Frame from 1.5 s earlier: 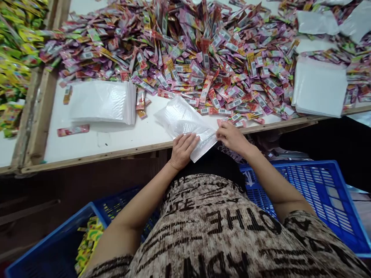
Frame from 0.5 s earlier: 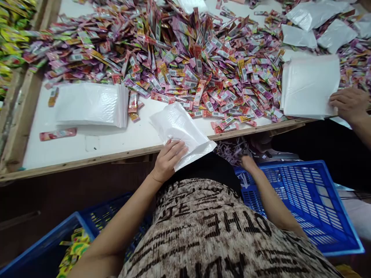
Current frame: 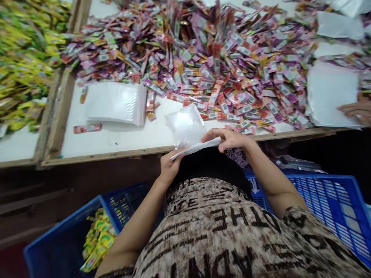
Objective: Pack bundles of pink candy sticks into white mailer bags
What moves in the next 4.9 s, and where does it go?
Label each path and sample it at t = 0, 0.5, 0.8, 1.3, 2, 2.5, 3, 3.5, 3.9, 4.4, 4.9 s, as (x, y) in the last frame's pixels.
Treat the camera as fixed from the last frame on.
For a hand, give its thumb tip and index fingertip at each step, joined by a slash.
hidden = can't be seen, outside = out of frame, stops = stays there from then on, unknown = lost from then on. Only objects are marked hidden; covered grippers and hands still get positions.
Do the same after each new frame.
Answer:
filled white bubble mailer: (189, 130) (186, 128) (186, 127) (183, 127) outside outside hidden hidden hidden hidden hidden
bundle of pink candy sticks: hidden hidden hidden hidden hidden hidden (218, 124) (231, 126) (191, 124) (190, 130) (171, 124)
left hand: (183, 154)/(186, 152) (167, 142)/(173, 145) (178, 143)/(168, 140) (178, 141)/(167, 136) (182, 137)/(182, 137) (225, 128)/(226, 131) (222, 129)/(224, 122) (231, 131)/(230, 132) (199, 122)/(197, 122) (190, 120)/(191, 120) (181, 124)/(177, 122)
right hand: (211, 147)/(204, 142) (205, 132)/(214, 134) (207, 130)/(215, 134) (196, 133)/(205, 128) (357, 40)/(353, 49) (267, 116)/(263, 115) (239, 134)/(238, 132) (236, 113)/(238, 111) (209, 120)/(209, 118) (190, 139)/(184, 130) (182, 125)/(180, 128)

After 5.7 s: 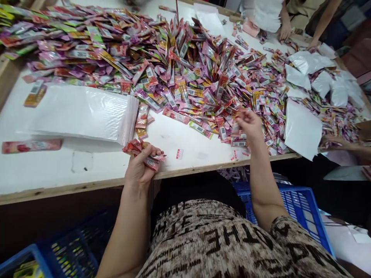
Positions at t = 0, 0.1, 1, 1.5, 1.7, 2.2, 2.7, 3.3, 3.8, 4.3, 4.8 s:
left hand: (153, 146)/(148, 151) (153, 145)/(148, 151) (155, 144)/(150, 149) (152, 144)/(149, 148) (151, 144)/(149, 147) (151, 145)/(149, 146) (151, 145)/(149, 147) (150, 144)/(149, 147) (150, 145)/(149, 147) (150, 144)/(148, 147) (161, 147)/(160, 142)
right hand: (234, 119)/(236, 117) (219, 128)/(220, 127) (193, 105)/(190, 100) (188, 101)/(193, 100) (189, 86)/(194, 88) (179, 101)/(182, 97) unknown

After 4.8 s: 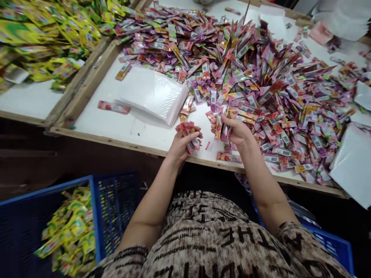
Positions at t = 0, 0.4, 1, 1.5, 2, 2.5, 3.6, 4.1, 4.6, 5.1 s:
bundle of pink candy sticks: (190, 136) (198, 141) (197, 146) (190, 135) (189, 138) (188, 138) (187, 137) (187, 136) (190, 141) (191, 142)
left hand: (200, 135)/(199, 130) (207, 151)/(202, 140) (207, 153)/(201, 145) (201, 138)/(194, 131) (200, 139)/(194, 132) (199, 138)/(195, 133) (198, 136)/(193, 131) (197, 137)/(193, 131) (200, 146)/(196, 137) (200, 148)/(197, 137)
right hand: (218, 116)/(217, 119) (198, 146)/(199, 127) (187, 164)/(199, 124) (236, 154)/(235, 156) (240, 101)/(242, 95) (279, 51)/(276, 61) (221, 96)/(223, 93) (213, 93)/(215, 92) (206, 104)/(209, 98) (213, 101)/(216, 104)

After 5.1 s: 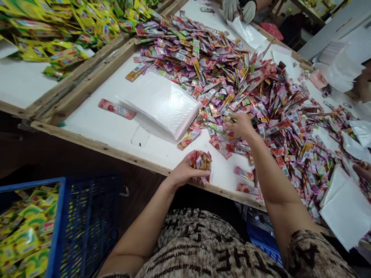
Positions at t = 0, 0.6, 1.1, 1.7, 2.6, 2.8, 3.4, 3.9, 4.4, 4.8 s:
bundle of pink candy sticks: (201, 165) (199, 165) (199, 163) (199, 163) (199, 162) (198, 163) (200, 163) (208, 168) stops
left hand: (211, 175)/(207, 160) (210, 172)/(205, 156) (211, 170)/(205, 156) (212, 170)/(206, 158) (211, 168)/(205, 156) (211, 166)/(206, 154) (210, 171)/(204, 153) (216, 175)/(209, 156) (213, 179)/(208, 160) (214, 183)/(210, 167)
right hand: (225, 122)/(227, 125) (230, 114)/(234, 117) (213, 126)/(211, 115) (239, 126)/(239, 128) (230, 114)/(233, 110) (233, 123)/(238, 121) (220, 151)/(217, 146) (226, 152)/(210, 145) (218, 152)/(204, 148) (222, 154)/(209, 146)

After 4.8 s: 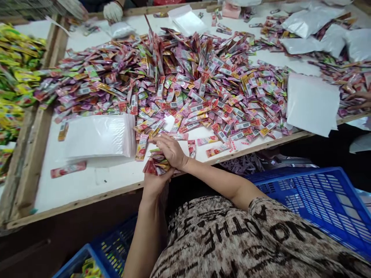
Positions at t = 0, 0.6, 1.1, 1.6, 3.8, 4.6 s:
bundle of pink candy sticks: (158, 162) (142, 162) (145, 160) (146, 160) (147, 159) (176, 148)
left hand: (176, 167)/(165, 158) (150, 161)/(143, 153) (155, 159)/(144, 147) (156, 160)/(149, 153) (157, 160)/(150, 148) (188, 157)/(184, 143)
right hand: (156, 142)/(146, 144) (245, 133)/(242, 134) (270, 101)/(272, 97) (245, 104)/(247, 102) (226, 125)/(222, 126) (183, 131)/(186, 129)

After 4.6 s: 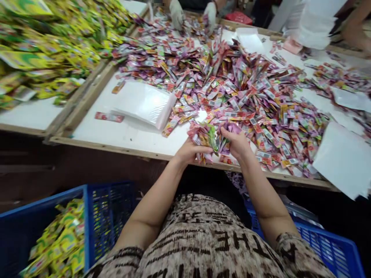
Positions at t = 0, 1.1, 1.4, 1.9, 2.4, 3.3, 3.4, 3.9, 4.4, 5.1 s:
bundle of pink candy sticks: (206, 139) (192, 146) (178, 132) (188, 142) (203, 133) (221, 145) (230, 147) (224, 148) (221, 143) (220, 141)
white bubble mailer: (145, 103) (145, 103) (145, 103) (145, 103) (142, 103) (189, 137) (194, 140) (197, 129) (194, 120) (208, 100)
left hand: (214, 151)/(213, 138) (204, 156)/(198, 143) (191, 143)/(188, 136) (195, 153)/(195, 141) (160, 106)/(161, 102) unknown
right hand: (220, 127)/(220, 128) (203, 119)/(194, 121) (175, 147)/(184, 129) (187, 158)/(187, 134) (201, 142)/(205, 139) (220, 153)/(221, 141) (221, 154)/(225, 141) (222, 154)/(222, 142) (222, 146)/(220, 142) (218, 143)/(222, 139)

